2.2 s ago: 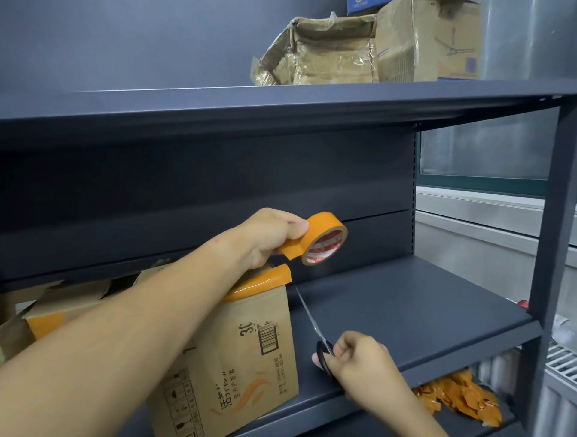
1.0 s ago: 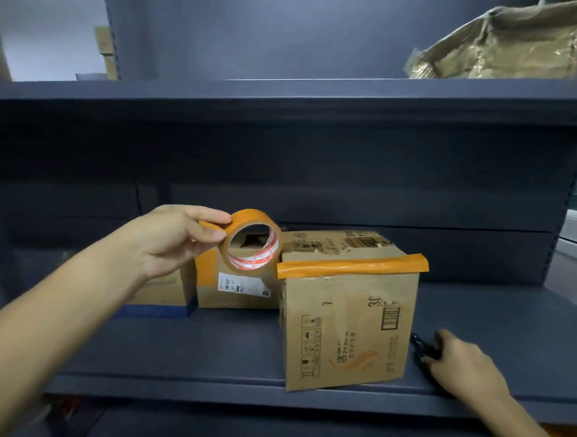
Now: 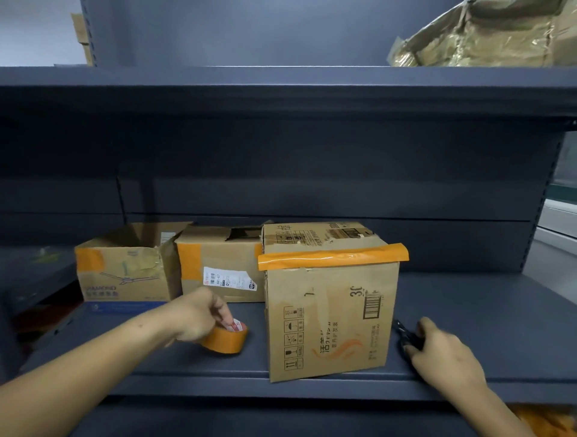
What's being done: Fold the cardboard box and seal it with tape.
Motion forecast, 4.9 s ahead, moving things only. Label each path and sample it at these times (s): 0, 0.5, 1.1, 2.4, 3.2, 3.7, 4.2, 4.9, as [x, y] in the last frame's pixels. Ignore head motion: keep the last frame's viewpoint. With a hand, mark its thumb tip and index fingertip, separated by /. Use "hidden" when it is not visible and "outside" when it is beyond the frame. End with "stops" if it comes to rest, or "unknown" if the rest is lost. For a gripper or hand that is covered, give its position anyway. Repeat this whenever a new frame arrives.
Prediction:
orange tape roll: [225, 335] [219, 353] [225, 355] [199, 358] stops
black-handled scissors: [407, 335] [406, 337] [408, 339] [405, 344] [418, 355] stops
left hand: [203, 318]/[231, 323] [175, 361]/[202, 343] [187, 372]/[197, 352] [148, 348]/[164, 319] [291, 253]/[295, 242] [319, 253]/[318, 252] [293, 254]/[292, 246] [270, 257]/[267, 238]
right hand: [406, 340]/[424, 341] [406, 342]/[421, 340] [407, 344]/[424, 343] [411, 349]/[422, 356] [345, 237]/[340, 234] [321, 255]/[314, 253] [365, 250]/[360, 243] [382, 251]/[377, 236]

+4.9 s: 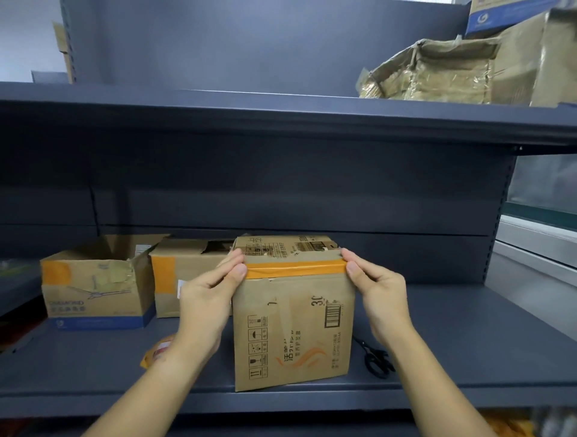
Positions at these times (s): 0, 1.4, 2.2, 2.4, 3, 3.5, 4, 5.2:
cardboard box with orange swirl logo: [293, 312] [291, 313] [291, 312] [291, 312] [314, 300] [304, 320] [308, 329] [315, 284]
left hand: [241, 269]/[239, 251] [231, 273]/[229, 260] [231, 271]/[230, 262] [230, 275]/[227, 262] [263, 354]/[240, 336] [248, 344]/[228, 310] [251, 374]/[237, 345] [266, 320]/[260, 296]
right hand: [348, 263]/[344, 249] [349, 270]/[345, 265] [352, 268]/[347, 271] [351, 270]/[341, 254] [391, 280]/[392, 272] [379, 368]/[372, 377] [353, 372]/[357, 351] [357, 314]/[349, 307]

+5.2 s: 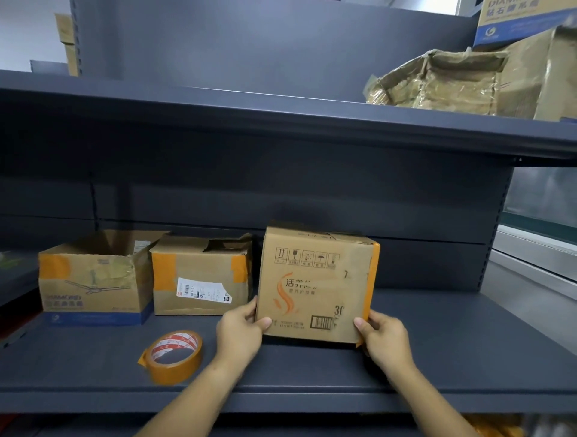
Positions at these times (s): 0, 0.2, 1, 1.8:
cardboard box with orange swirl logo: [316, 287] [306, 279] [293, 277] [296, 274]
left hand: [266, 321]/[260, 296] [262, 312]/[260, 291] [256, 308]/[254, 300] [256, 306]/[248, 296]
right hand: [358, 317]/[349, 310] [346, 307]/[337, 303] [330, 303]/[325, 304] [332, 300]/[329, 309]

